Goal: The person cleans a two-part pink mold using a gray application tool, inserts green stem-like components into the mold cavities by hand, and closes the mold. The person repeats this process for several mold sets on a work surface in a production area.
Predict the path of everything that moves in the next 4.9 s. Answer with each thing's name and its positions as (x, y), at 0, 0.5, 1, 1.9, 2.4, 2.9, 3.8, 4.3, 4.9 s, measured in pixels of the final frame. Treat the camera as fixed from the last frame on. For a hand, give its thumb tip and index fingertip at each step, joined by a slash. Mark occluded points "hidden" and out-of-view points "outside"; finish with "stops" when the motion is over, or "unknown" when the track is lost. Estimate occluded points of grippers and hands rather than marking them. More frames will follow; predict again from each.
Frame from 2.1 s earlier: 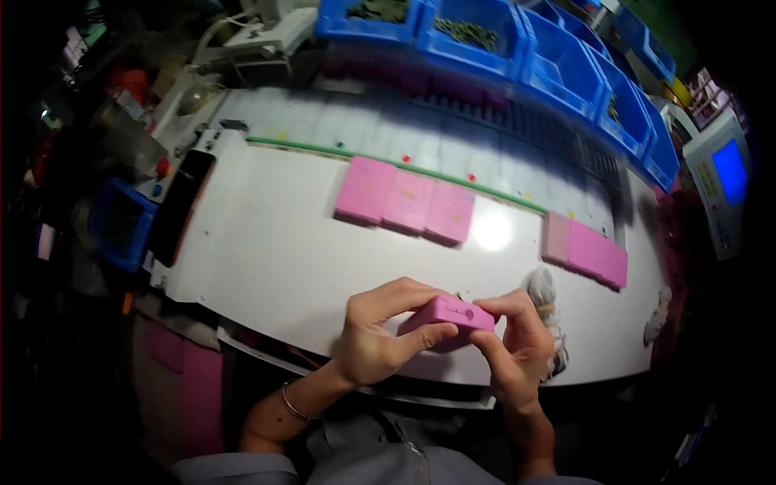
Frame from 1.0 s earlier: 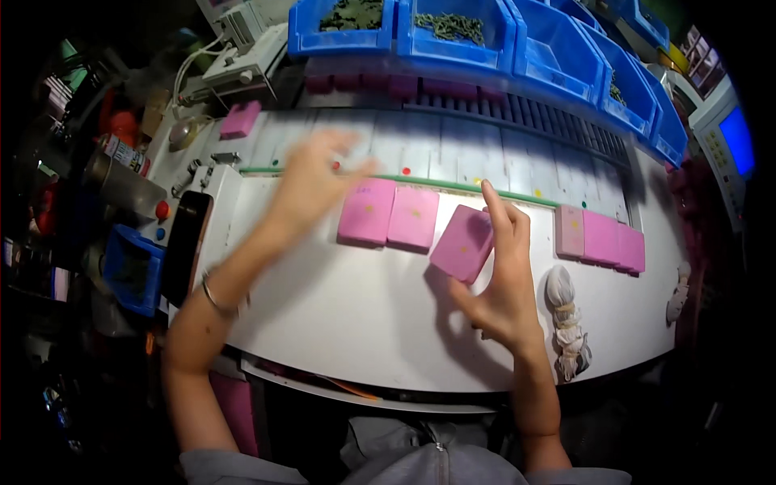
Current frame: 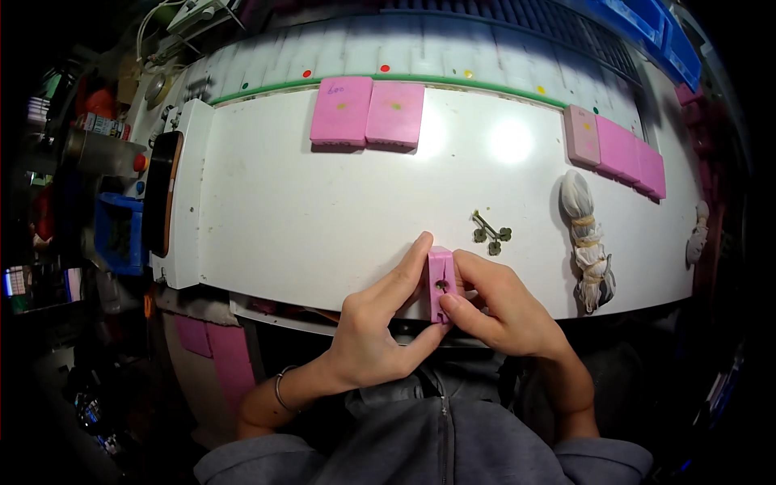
pink two-part mold: (441, 286) (437, 280) (424, 278) (427, 272) (438, 271) (441, 266) (427, 258) (377, 242) (428, 303)
green stem-like component: hidden hidden (402, 273) (403, 290) (426, 290) (429, 282) (392, 238) (370, 212) (434, 270)
left hand: (440, 325)/(427, 240) (431, 287)/(423, 234) (390, 278)/(379, 231) (413, 312)/(380, 300) (421, 315)/(394, 299) (416, 303)/(409, 296) (437, 304)/(397, 211) (300, 216)/(405, 194) (349, 285)/(452, 221)
right hand: (441, 299)/(459, 297) (450, 297)/(457, 286) (466, 298)/(465, 284) (454, 287)/(445, 296) (428, 306)/(454, 297) (425, 301)/(455, 295) (435, 309)/(440, 327) (415, 343)/(401, 340) (512, 240)/(492, 234)

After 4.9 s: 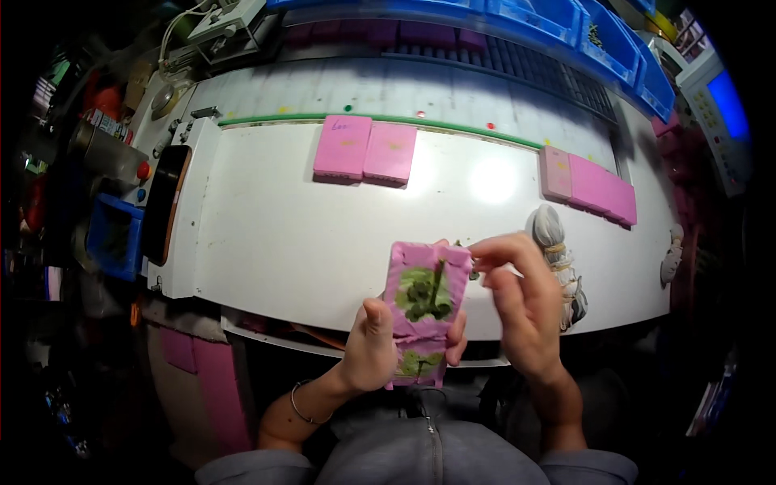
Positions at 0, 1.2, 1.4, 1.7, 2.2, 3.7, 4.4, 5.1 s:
pink two-part mold: (424, 309) (437, 282) (436, 283) (437, 277) (440, 283) (438, 239) (436, 245) (416, 231)
green stem-like component: (424, 290) (454, 291) (454, 294) (460, 285) (479, 296) (459, 303) stops
gray cloth-wrapped application tool: (558, 261) (558, 261) (558, 261) (558, 261) (558, 261) (481, 269) (504, 247) (449, 274)
left hand: (357, 293)/(440, 247) (391, 263)/(448, 258) (403, 259)/(450, 259) (405, 267)/(449, 255) (420, 298)/(441, 259) (432, 232)/(429, 204) (437, 255)/(426, 206) (383, 182)/(434, 189)
right hand: (494, 261)/(476, 257) (467, 303)/(468, 288) (474, 298)/(470, 289) (457, 321)/(461, 296) (469, 306)/(463, 299) (514, 310)/(484, 249) (525, 304)/(503, 230) (485, 318)/(443, 265)

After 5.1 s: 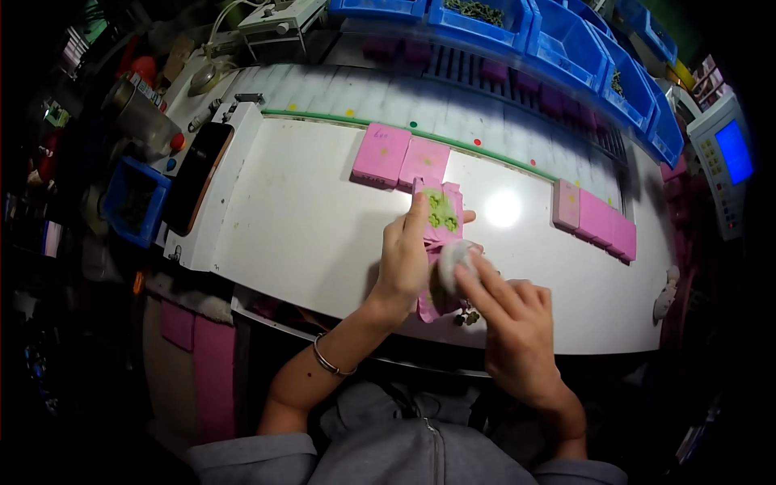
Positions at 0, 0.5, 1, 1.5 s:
pink two-part mold: (439, 242) (470, 261) (478, 281) (480, 290)
gray cloth-wrapped application tool: (467, 281) (544, 273) stops
left hand: (417, 194)/(458, 207) (439, 208)/(486, 214) (432, 271)/(502, 238) (480, 331)/(483, 248)
right hand: (490, 328)/(462, 274) (484, 332)/(477, 292) (502, 294)/(511, 272) (490, 300)/(507, 262)

